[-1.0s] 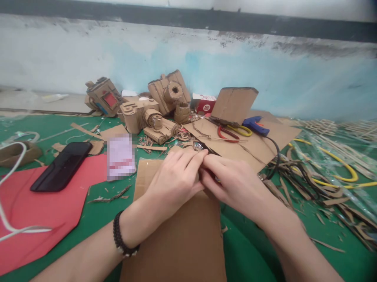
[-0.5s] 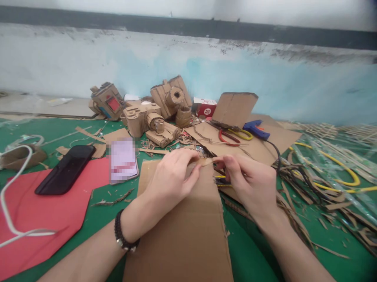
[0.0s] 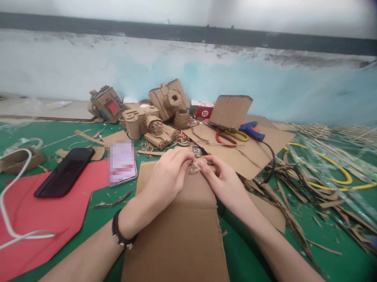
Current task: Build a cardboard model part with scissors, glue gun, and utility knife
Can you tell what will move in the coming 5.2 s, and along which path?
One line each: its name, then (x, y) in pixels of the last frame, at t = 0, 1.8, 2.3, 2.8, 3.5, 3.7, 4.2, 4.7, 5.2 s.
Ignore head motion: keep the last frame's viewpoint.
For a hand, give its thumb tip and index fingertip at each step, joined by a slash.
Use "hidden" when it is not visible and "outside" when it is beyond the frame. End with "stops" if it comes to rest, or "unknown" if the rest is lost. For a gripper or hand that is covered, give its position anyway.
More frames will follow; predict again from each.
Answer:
large rectangular cardboard sheet: (178, 235) (198, 215) (224, 210) (212, 217) (209, 223) (209, 224) (210, 224) (212, 224) (229, 224)
tape scrap with brown paper stuck on: (196, 166) (126, 127) (138, 122) hidden hidden hidden hidden hidden hidden
left hand: (187, 159)/(194, 163) (122, 117)/(109, 113) (144, 124)/(138, 115) (162, 136)/(171, 135) (170, 146)/(170, 149) (170, 145)/(170, 150) (169, 145)/(169, 150) (169, 147)/(171, 154) (176, 157)/(178, 165)
right hand: (195, 161)/(196, 163) (233, 146)/(231, 151) (266, 139)/(259, 143) (241, 150)/(238, 152) (230, 156)/(232, 155) (228, 155)/(230, 155) (230, 155)/(231, 155) (230, 154)/(233, 157) (233, 150)/(234, 154)

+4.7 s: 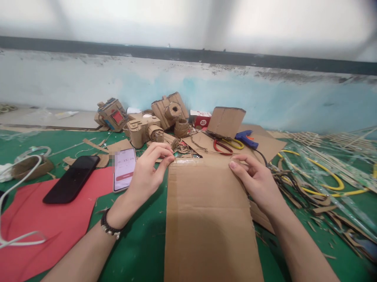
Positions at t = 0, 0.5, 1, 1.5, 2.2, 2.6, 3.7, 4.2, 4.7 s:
large rectangular cardboard sheet: (211, 227) (226, 226) (226, 227) (222, 227) (210, 230) (211, 230) (218, 237) (210, 228) (208, 230)
long clear tape strip: hidden hidden hidden hidden (180, 204) (187, 209) hidden hidden (167, 251)
left hand: (171, 155)/(173, 161) (177, 164)/(179, 172) (180, 166)/(185, 169) (177, 159)/(181, 159) (176, 162)/(180, 166) (187, 182)/(191, 189) unknown
right hand: (226, 162)/(229, 164) (228, 158)/(230, 161) (236, 154)/(237, 158) (233, 155)/(234, 159) (184, 151)/(189, 161) (195, 148)/(197, 157) (231, 136)/(227, 144) (238, 137)/(233, 144) (234, 138)/(231, 146)

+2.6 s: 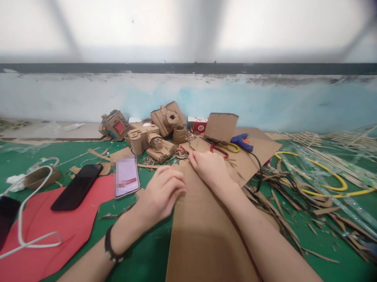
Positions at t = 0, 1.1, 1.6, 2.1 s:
large rectangular cardboard sheet: (209, 235) (217, 242) (210, 233) (208, 236)
long clear tape strip: (181, 211) hidden hidden (162, 253)
right hand: (191, 153)/(195, 162) (224, 141)/(222, 148) (231, 141)/(229, 148) (228, 142)/(227, 150)

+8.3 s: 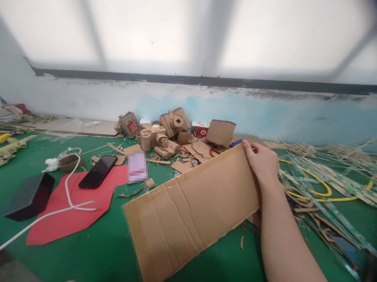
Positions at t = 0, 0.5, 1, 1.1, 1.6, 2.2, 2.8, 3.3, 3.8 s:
large rectangular cardboard sheet: (196, 208) (199, 214) (197, 215) (199, 214) (195, 220) (192, 221) (187, 223) (190, 224) (190, 227)
right hand: (243, 142)/(244, 150) (240, 138)/(235, 147) (203, 148)/(199, 151) (202, 148)/(199, 152) (194, 153)/(193, 157) (185, 158)/(184, 162) (180, 168)/(177, 170) (180, 171)/(173, 164) (181, 169)/(177, 164)

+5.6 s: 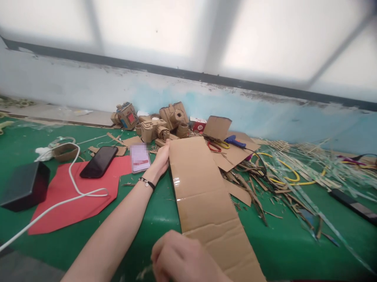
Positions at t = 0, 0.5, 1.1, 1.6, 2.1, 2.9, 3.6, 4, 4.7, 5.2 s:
large rectangular cardboard sheet: (206, 205) (205, 198) (205, 200) (206, 200) (211, 203) (209, 203) (206, 205) (207, 206) (207, 210) (203, 212)
narrow yellowish tape strip: hidden hidden hidden hidden hidden (182, 178) (179, 176) (179, 187) (179, 194) (171, 192)
left hand: (173, 139)/(178, 142) (177, 144)/(181, 140) (170, 137)/(184, 139) (175, 143)/(181, 142) (182, 146)/(185, 146) (180, 143)/(183, 147) (179, 146)/(182, 153) (180, 146)/(181, 153) stops
right hand: (148, 278)/outside (153, 242)/(154, 239) (174, 155)/(176, 158) (173, 159)/(174, 159) (182, 165)/(184, 169) (179, 164)/(178, 165) (183, 175)/(181, 181) (185, 196)/(180, 200) (184, 191)/(177, 183) (176, 188)/(172, 192)

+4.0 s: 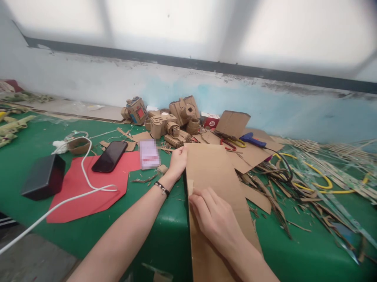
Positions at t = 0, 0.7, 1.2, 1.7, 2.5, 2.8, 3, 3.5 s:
large rectangular cardboard sheet: (219, 210) (218, 214) (214, 216) (214, 215) (210, 215) (208, 211) (211, 214) (223, 208)
narrow yellowish tape strip: (190, 189) (189, 196) (181, 193) (178, 220) (184, 222) (186, 223) (187, 224) hidden
left hand: (190, 144)/(192, 151) (190, 145)/(193, 151) (191, 147)/(192, 149) (194, 149)/(194, 150) (192, 146)/(191, 147) (187, 140)/(195, 146) (193, 140)/(199, 150) (201, 182)/(196, 182)
right hand: (196, 200)/(190, 203) (195, 193)/(187, 184) (187, 190)/(182, 193) (184, 222)/(178, 229) unknown

